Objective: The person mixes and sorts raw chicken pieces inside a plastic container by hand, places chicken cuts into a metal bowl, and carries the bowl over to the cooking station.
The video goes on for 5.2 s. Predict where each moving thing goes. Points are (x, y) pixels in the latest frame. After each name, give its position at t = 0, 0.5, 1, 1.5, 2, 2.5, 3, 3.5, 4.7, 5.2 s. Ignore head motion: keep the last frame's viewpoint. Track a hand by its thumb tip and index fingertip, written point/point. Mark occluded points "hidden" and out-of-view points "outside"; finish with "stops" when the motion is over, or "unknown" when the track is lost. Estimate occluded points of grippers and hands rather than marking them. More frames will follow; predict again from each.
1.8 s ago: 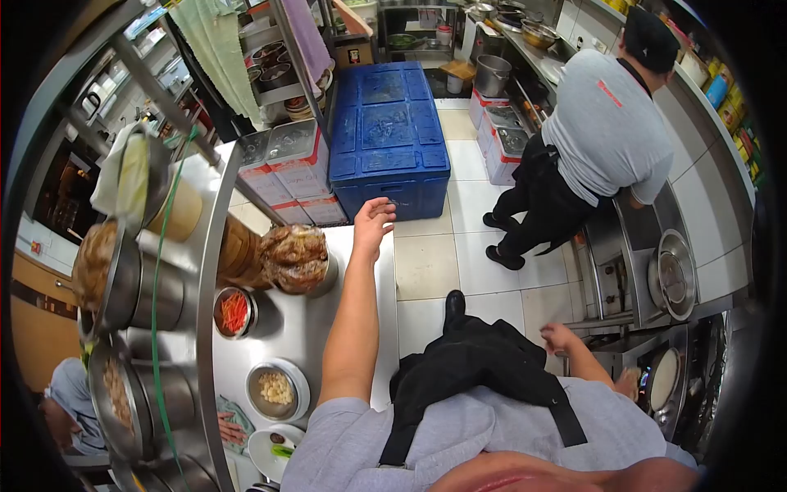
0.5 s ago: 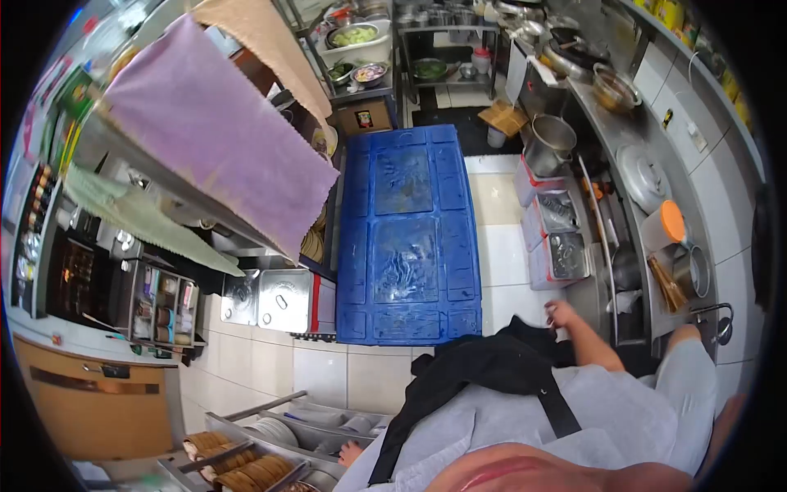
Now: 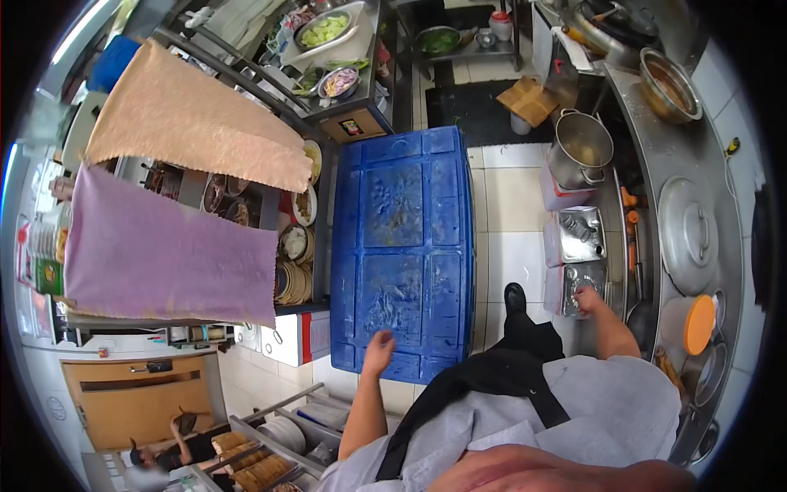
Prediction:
metal bowl of chopped green vegetables: (323, 31) (323, 31) (323, 31) (323, 31) (323, 31) (323, 31) (327, 26) (319, 8) (413, 182) (381, 99)
left hand: (392, 339)/(389, 330) (404, 307)/(401, 302) (435, 245)/(437, 240) (424, 133)/(422, 129) (364, 125)/(362, 124) (318, 29)/(314, 34) (322, 35)/(324, 38) (325, 14)/(322, 17) (441, 172)/(443, 174) (355, 50)/(353, 57)
right hand: (572, 298)/(570, 297) (609, 298)/(606, 297) (607, 196)/(606, 197) (577, 139)/(577, 143) (532, 69)/(533, 73) (506, 53)/(506, 57) (475, 23)/(476, 26) (433, 20)/(434, 23) (463, 19)/(462, 22) outside

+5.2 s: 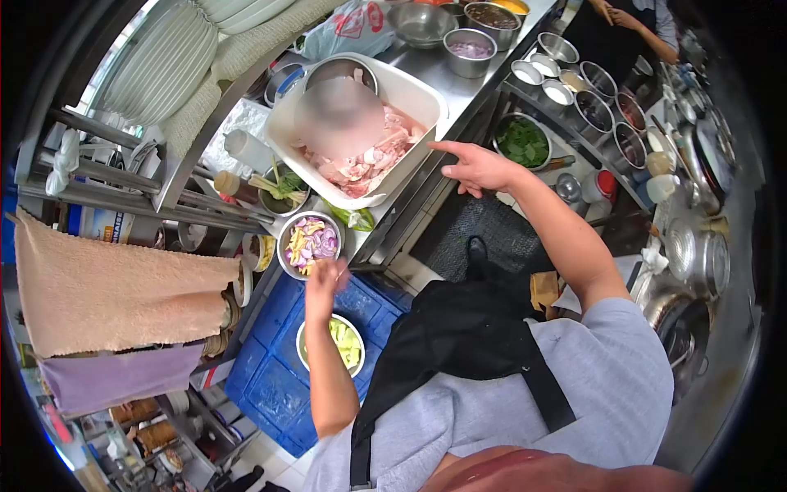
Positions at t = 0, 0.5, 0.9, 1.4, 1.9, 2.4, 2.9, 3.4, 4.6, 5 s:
metal bowl with chicken drumsticks: (341, 89) (341, 89) (341, 89) (341, 89) (341, 89) (338, 91) (336, 96) (309, 134) (287, 151) (288, 151)
left hand: (335, 267)/(334, 261) (335, 172)/(325, 158) (332, 174)/(332, 166) (334, 170)/(336, 164) (330, 144)/(321, 144) (326, 97)/(306, 105) (311, 108)/(306, 117) (281, 158)/(282, 161) (276, 185)/(275, 185) (277, 186)/(278, 184)
right hand: (446, 172)/(430, 150) (559, 230)/(558, 226) (575, 230)/(572, 232) (571, 203)/(567, 202) (566, 209)/(562, 208) (584, 219)/(579, 217) (575, 223)/(571, 221) (562, 215)/(556, 213) (555, 212)/(551, 210) (553, 209)/(550, 208)

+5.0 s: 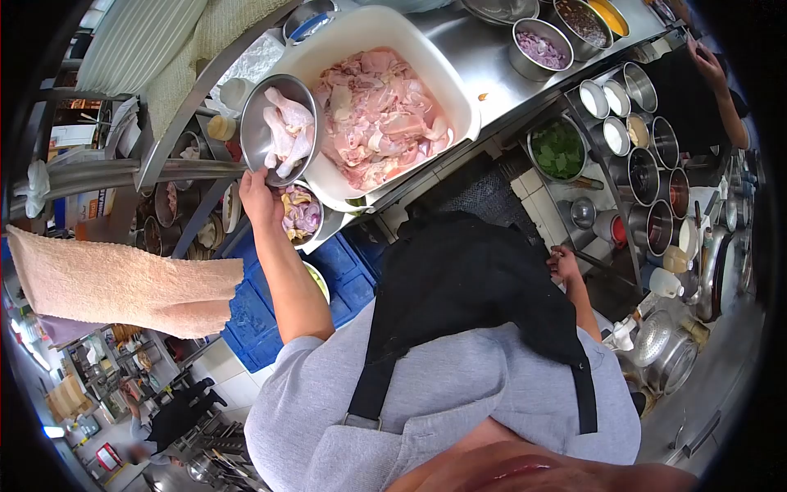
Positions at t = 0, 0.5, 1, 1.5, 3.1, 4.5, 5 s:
metal bowl with chicken drumsticks: (280, 129) (289, 127) (285, 130) (297, 116) (338, 105) (373, 109) (423, 83)
left hand: (263, 168)/(264, 165) (268, 165)/(268, 162) (267, 166)/(267, 162) (266, 151)/(267, 157) (298, 133)/(284, 118) (333, 128)/(325, 109) (373, 108)/(366, 70)
right hand: (552, 251)/(550, 247) (551, 252)/(549, 247) (552, 248)/(550, 245) (630, 246)/(616, 210) (546, 282)/(547, 282) (555, 240)/(553, 233) (542, 137)/(524, 115)

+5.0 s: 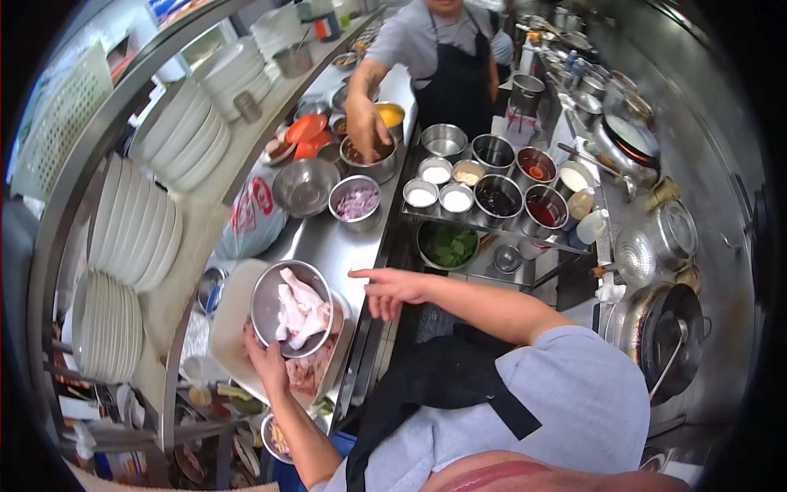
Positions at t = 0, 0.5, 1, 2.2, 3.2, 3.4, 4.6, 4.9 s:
metal bowl with chicken drumsticks: (291, 307) (386, 280) (447, 286) (363, 261) (338, 250) stops
left hand: (276, 343)/(257, 321) (348, 316)/(336, 290) (256, 361)/(242, 345) (242, 377)/(226, 365) (240, 365)/(228, 362) (239, 371)/(228, 360) stops
right hand: (366, 287)/(356, 278) (418, 293)/(413, 300) (464, 307)/(457, 309) (380, 278)/(377, 281) (284, 370)/(264, 374) (273, 360)/(263, 363) (298, 317)/(288, 314) (294, 313)/(277, 314)

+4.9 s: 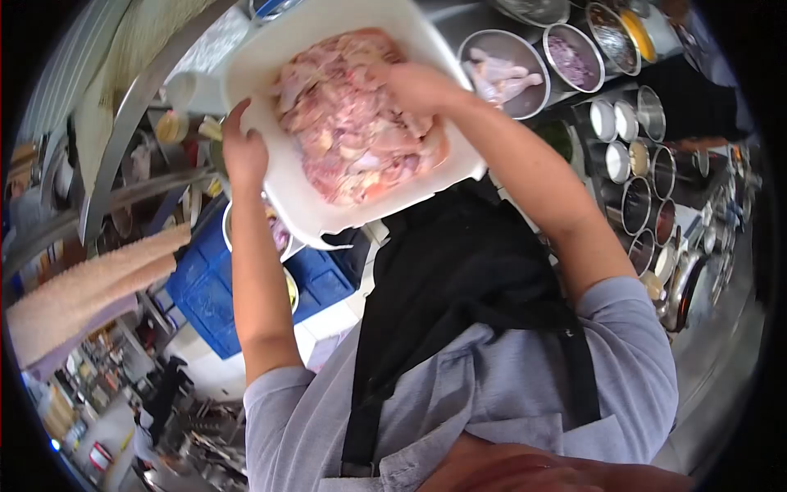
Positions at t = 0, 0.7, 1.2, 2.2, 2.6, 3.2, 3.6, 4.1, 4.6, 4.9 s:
right hand: (397, 97)/(370, 77) (397, 148)/(370, 134) (376, 69)/(360, 52) (356, 184)/(330, 173) (387, 178)/(353, 175) (385, 181)/(354, 175) (383, 181)/(353, 176) (328, 130)/(313, 125) (285, 126)/(284, 112) (311, 147)/(311, 135)

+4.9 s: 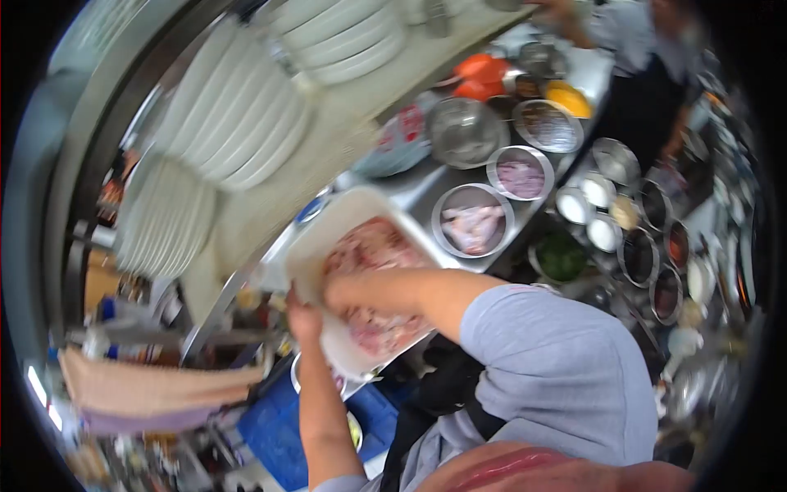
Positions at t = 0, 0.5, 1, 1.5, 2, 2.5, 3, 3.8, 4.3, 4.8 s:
raw chicken drumstick: hidden hidden (330, 278) (329, 283) (365, 321) (405, 320) (402, 301) stops
right hand: (350, 314)/(349, 306) (409, 332)/(396, 324) (417, 326)/(401, 317) (332, 289)/(327, 273) (370, 332)/(366, 315) (407, 332)/(394, 323) (397, 311)/(392, 296) (397, 285)/(384, 276) (403, 294)/(391, 287) (406, 303)/(390, 288)

